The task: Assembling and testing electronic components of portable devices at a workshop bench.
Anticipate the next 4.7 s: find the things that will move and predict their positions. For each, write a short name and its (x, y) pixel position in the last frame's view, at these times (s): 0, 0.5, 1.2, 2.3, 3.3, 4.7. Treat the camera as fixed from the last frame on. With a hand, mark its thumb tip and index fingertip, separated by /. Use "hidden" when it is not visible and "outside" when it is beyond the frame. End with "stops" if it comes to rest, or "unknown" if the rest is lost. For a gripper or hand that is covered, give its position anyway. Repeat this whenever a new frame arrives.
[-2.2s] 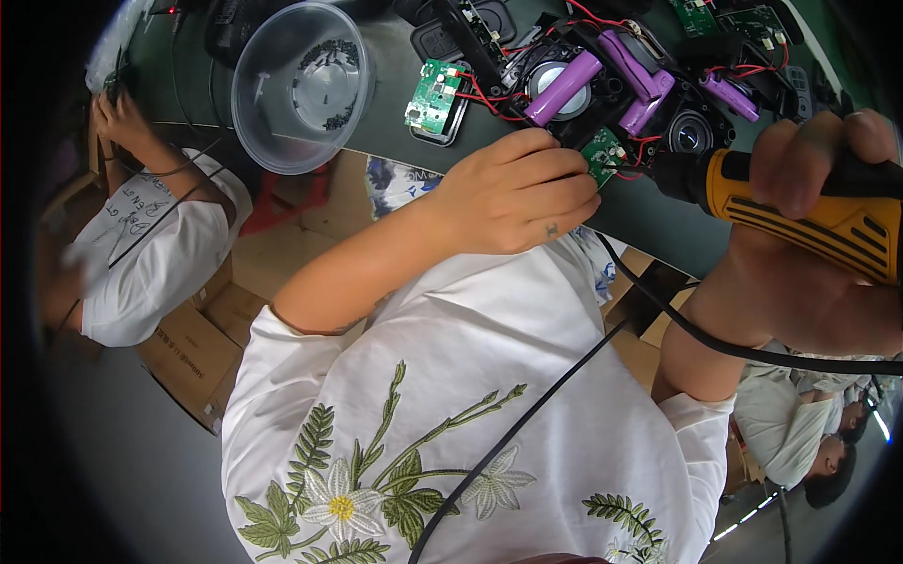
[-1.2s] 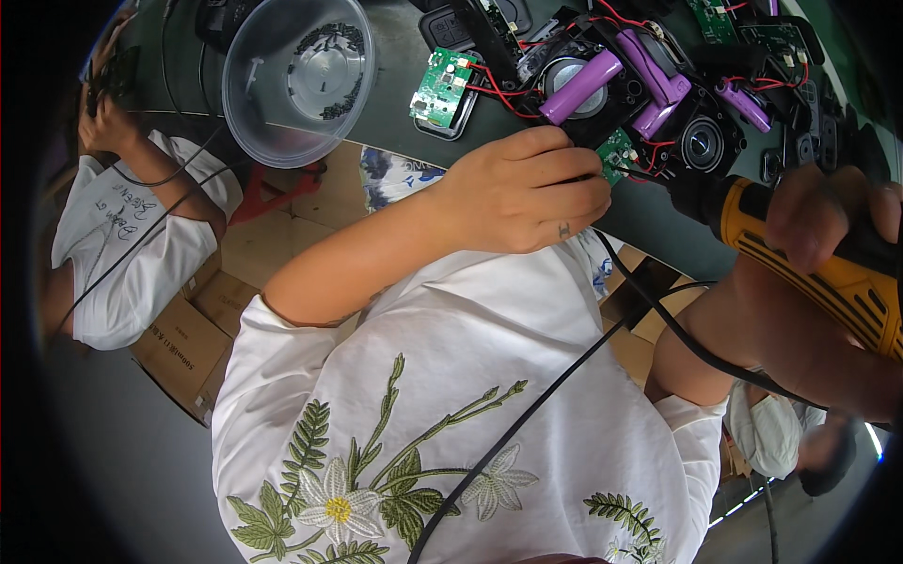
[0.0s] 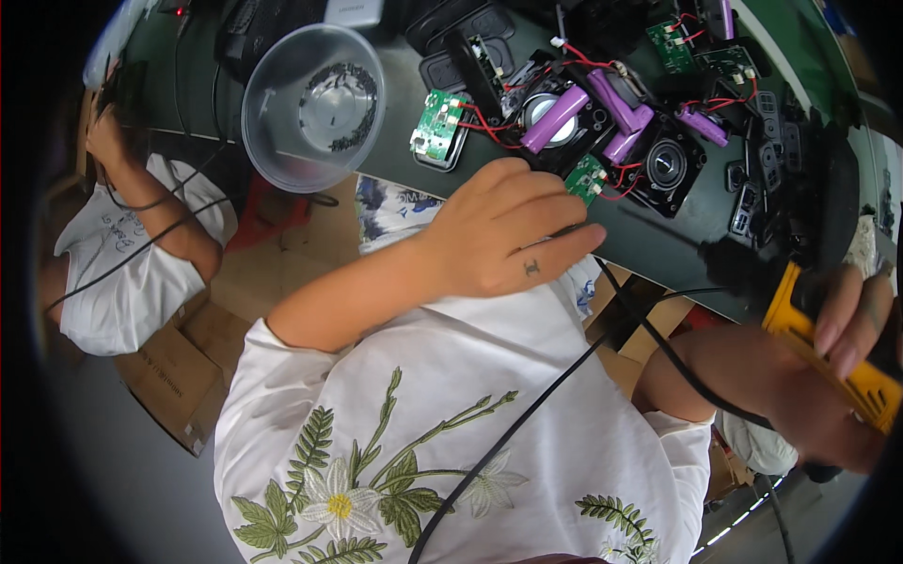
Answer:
yellow electric screwdriver: hidden (825, 386) (812, 276) outside stops
circuit board wired to black speaker housing: (437, 124) (437, 124) (437, 124) (436, 142) (502, 179) (521, 164)
black plastic end panel: (442, 155) (442, 155) (442, 155) (414, 172) (468, 184) (458, 145)
left hand: (572, 248)/(596, 230) (516, 217)/(532, 195) (400, 221)/(395, 195) (446, 186)/(416, 132) (488, 192)/(494, 136) (479, 166)/(473, 110)

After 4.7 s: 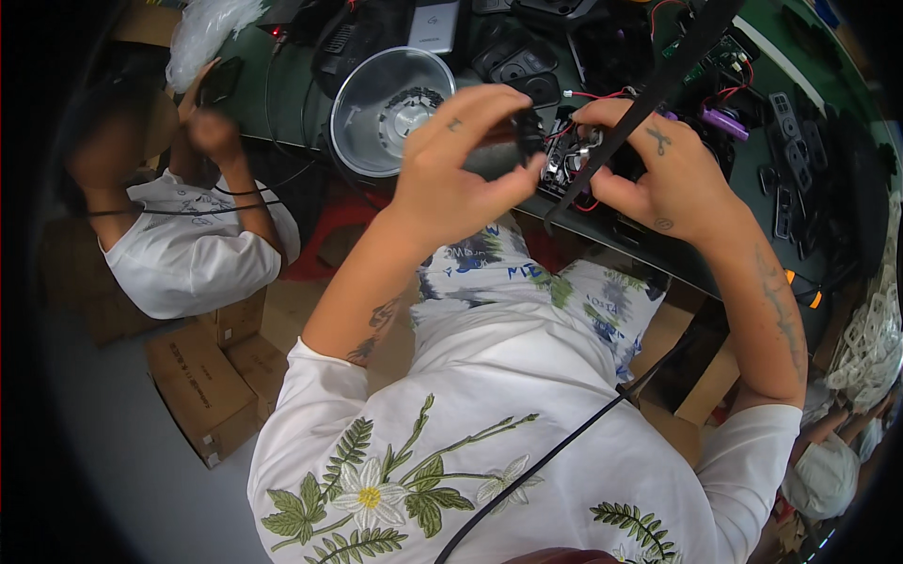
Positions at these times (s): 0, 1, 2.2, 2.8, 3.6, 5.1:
circuit board wired to black speaker housing: (567, 158) (747, 104) hidden hidden hidden hidden
circuit board with battery and speaker driver: hidden hidden (666, 111) hidden hidden (591, 166)
black plastic end panel: hidden hidden (670, 102) (630, 161) (584, 190) (556, 161)
left hand: (533, 160)/(525, 102) (543, 126)/(567, 79) (656, 107)/(659, 86) (602, 167)/(622, 136) (461, 164)/(444, 122) (579, 191)/(572, 115)
right hand: (596, 171)/(589, 115) (747, 112)/(753, 81) unknown

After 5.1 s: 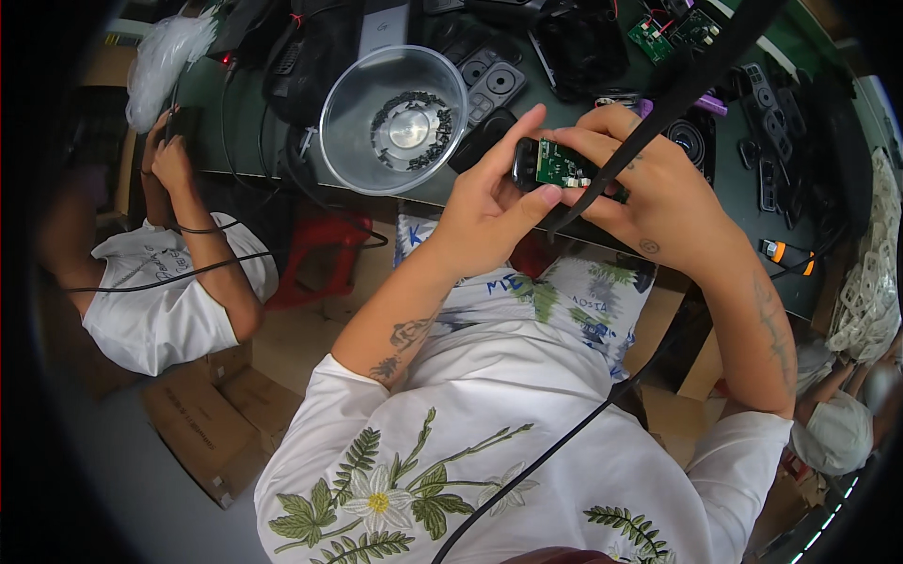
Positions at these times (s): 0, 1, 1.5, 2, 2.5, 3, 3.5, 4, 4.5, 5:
circuit board with battery and speaker driver: (564, 165) (581, 178) (582, 172) (598, 135) (728, 80) (784, 97) (720, 140) (799, 114) (806, 362) (676, 335)
black plastic end panel: (526, 165) (555, 184) (557, 174) (526, 140) (405, 122) stops
circuit board with battery and speaker frame: (628, 204) (628, 204) (628, 204) (628, 204) (628, 204) (628, 204) (628, 204) (628, 204) (628, 204) (602, 197)
left hand: (554, 195)/(538, 112) (578, 217)/(563, 146) (577, 215)/(564, 132) (548, 178)/(512, 83) (405, 131)/(377, 74) (593, 167)/(600, 118) (651, 140)/(640, 88) (653, 163)/(640, 92) (594, 169)/(605, 123) (563, 205)/(568, 161)
right hand: (579, 197)/(566, 131) (588, 209)/(574, 150) (584, 205)/(575, 144) (597, 170)/(577, 113) (738, 93)/(707, 31) (753, 87)/(749, 59) (694, 149)/(690, 78) (779, 106)/(791, 59) (796, 358)/(800, 356) (687, 325)/(685, 334)

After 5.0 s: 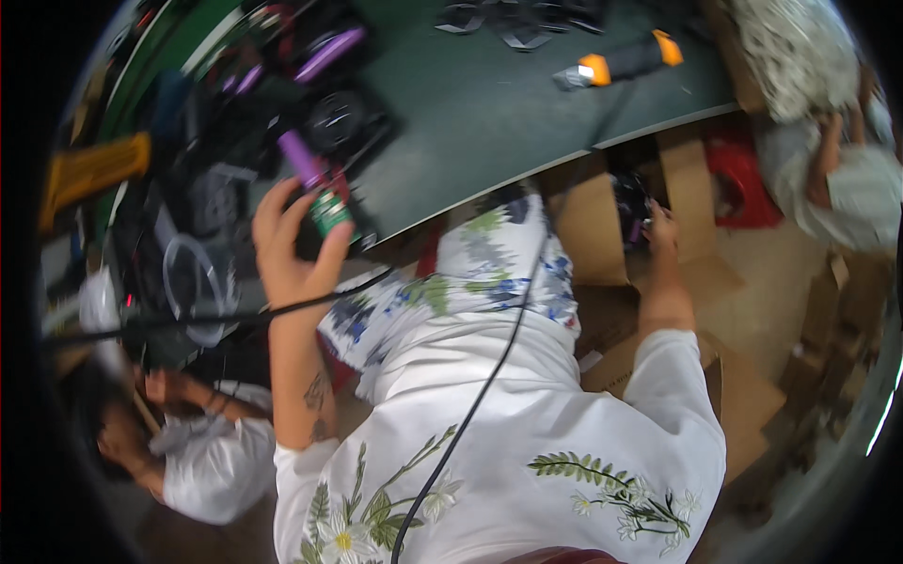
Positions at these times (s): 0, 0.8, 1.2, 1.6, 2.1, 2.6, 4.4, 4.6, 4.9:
circuit board with battery and speaker frame: (330, 213) (315, 196) (312, 214) (313, 211) (309, 198) (319, 201) (648, 202) (636, 175) hidden
black plastic end panel: hidden (281, 214) hidden hidden hidden hidden (300, 209) stops
left hand: (340, 230)/(314, 198) (280, 171)/(312, 147) (287, 174)/(319, 152) (293, 172)/(320, 151) (294, 182)/(299, 155) (294, 176)/(310, 151) (224, 177)/(198, 153) (238, 170)/(196, 140) (255, 144)/(222, 121)
right hand: (651, 199)/(658, 208) (374, 212)/(322, 149) (343, 229)/(300, 174) (353, 228)/(307, 179) (358, 228)/(305, 173) (362, 226)/(306, 175) (640, 199)/(648, 201) (627, 171)/(635, 172) (692, 160)/(695, 155)

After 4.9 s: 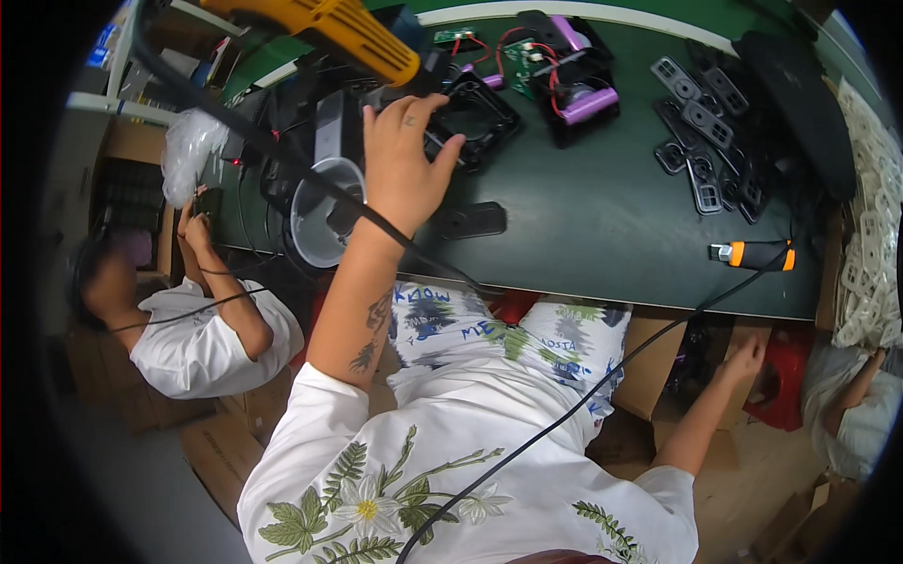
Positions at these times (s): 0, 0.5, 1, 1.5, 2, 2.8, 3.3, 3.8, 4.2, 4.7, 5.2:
empty black speaker housing: (474, 121) (519, 174) (704, 350) (689, 379) hidden hidden hidden hidden hidden hidden hidden
black speaker housing with driver, board and battery: hidden (400, 89) (415, 75) (425, 66) (378, 53) (339, 73) (281, 91) (248, 294) (332, 374) (518, 317) (619, 205)
black plastic end panel: hidden hidden hidden hidden hidden hidden hidden hidden hidden (618, 238) (665, 133)
purple battery wired to circuit board and panel: (492, 80) (492, 80) (492, 80) (492, 80) (446, 89) (379, 107) (454, 124) (458, 141) stops
left hand: (453, 139)/(441, 101) (501, 162)/(485, 154) (486, 149)/(477, 112) (456, 96)/(450, 60) (390, 36)/(383, 22) (355, 63)/(338, 43) (258, 94)/(250, 68) (277, 380)/(199, 336) (365, 428)/(264, 397) (466, 358)/(430, 228) (637, 226)/(611, 149)
right hand: (751, 334)/(756, 330) (599, 237)/(622, 162) (693, 364)/(754, 286) (694, 385)/(692, 390) (740, 374)/(746, 370) (385, 133)/(411, 92) (479, 132)/(473, 111) (512, 231)/(495, 178) (479, 422)/(481, 321) (598, 363)/(660, 274) (674, 188)/(692, 145)

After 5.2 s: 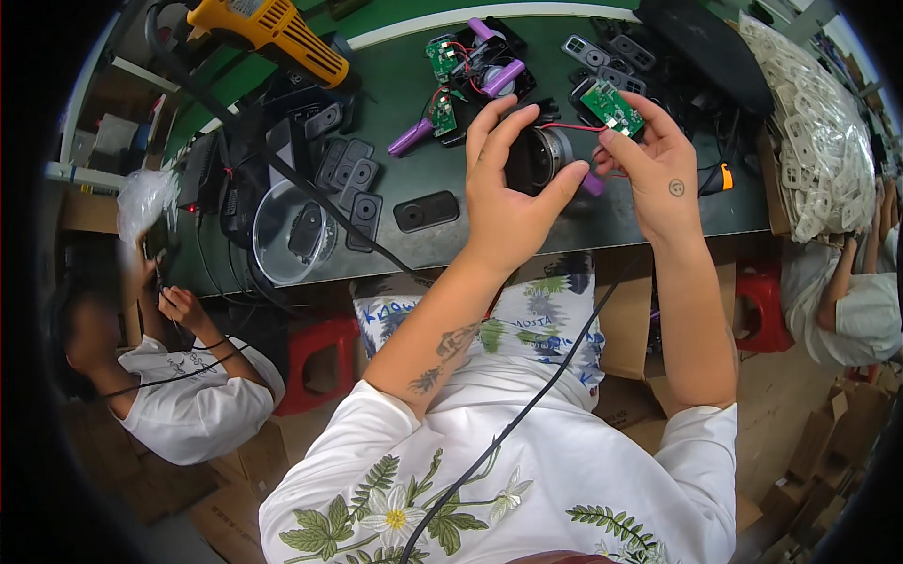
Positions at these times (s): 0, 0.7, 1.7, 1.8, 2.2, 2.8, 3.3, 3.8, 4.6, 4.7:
black speaker housing with driver, board and battery: (557, 152) (532, 147) (524, 152) (514, 163) (495, 186) (502, 187) (745, 224) (706, 328) (661, 333) (660, 337)
black plastic end panel: (584, 93) (517, 108) (525, 78) (518, 81) (470, 60) (388, 131) hidden hidden hidden hidden
purple battery wired to circuit board and panel: (411, 137) (411, 137) (411, 137) (411, 137) (411, 137) (411, 137) (404, 136) (393, 135) (407, 153) (416, 154)
left hand: (579, 174)/(540, 112) (511, 126)/(512, 113) (520, 92)/(522, 57) (520, 90)/(518, 59) (485, 68)/(477, 53) (401, 130)/(380, 108) (427, 138)/(403, 111) (398, 152)/(395, 126) (391, 173)/(393, 151) (395, 177)/(397, 153)
right hand: (603, 135)/(611, 99) (555, 146)/(549, 91) (522, 121)/(531, 68) (518, 125)/(530, 71) (523, 109)/(513, 76) (517, 225)/(501, 155) (796, 255)/(751, 186) (726, 320)/(714, 317) (678, 327)/(663, 332) (677, 329)/(662, 333)

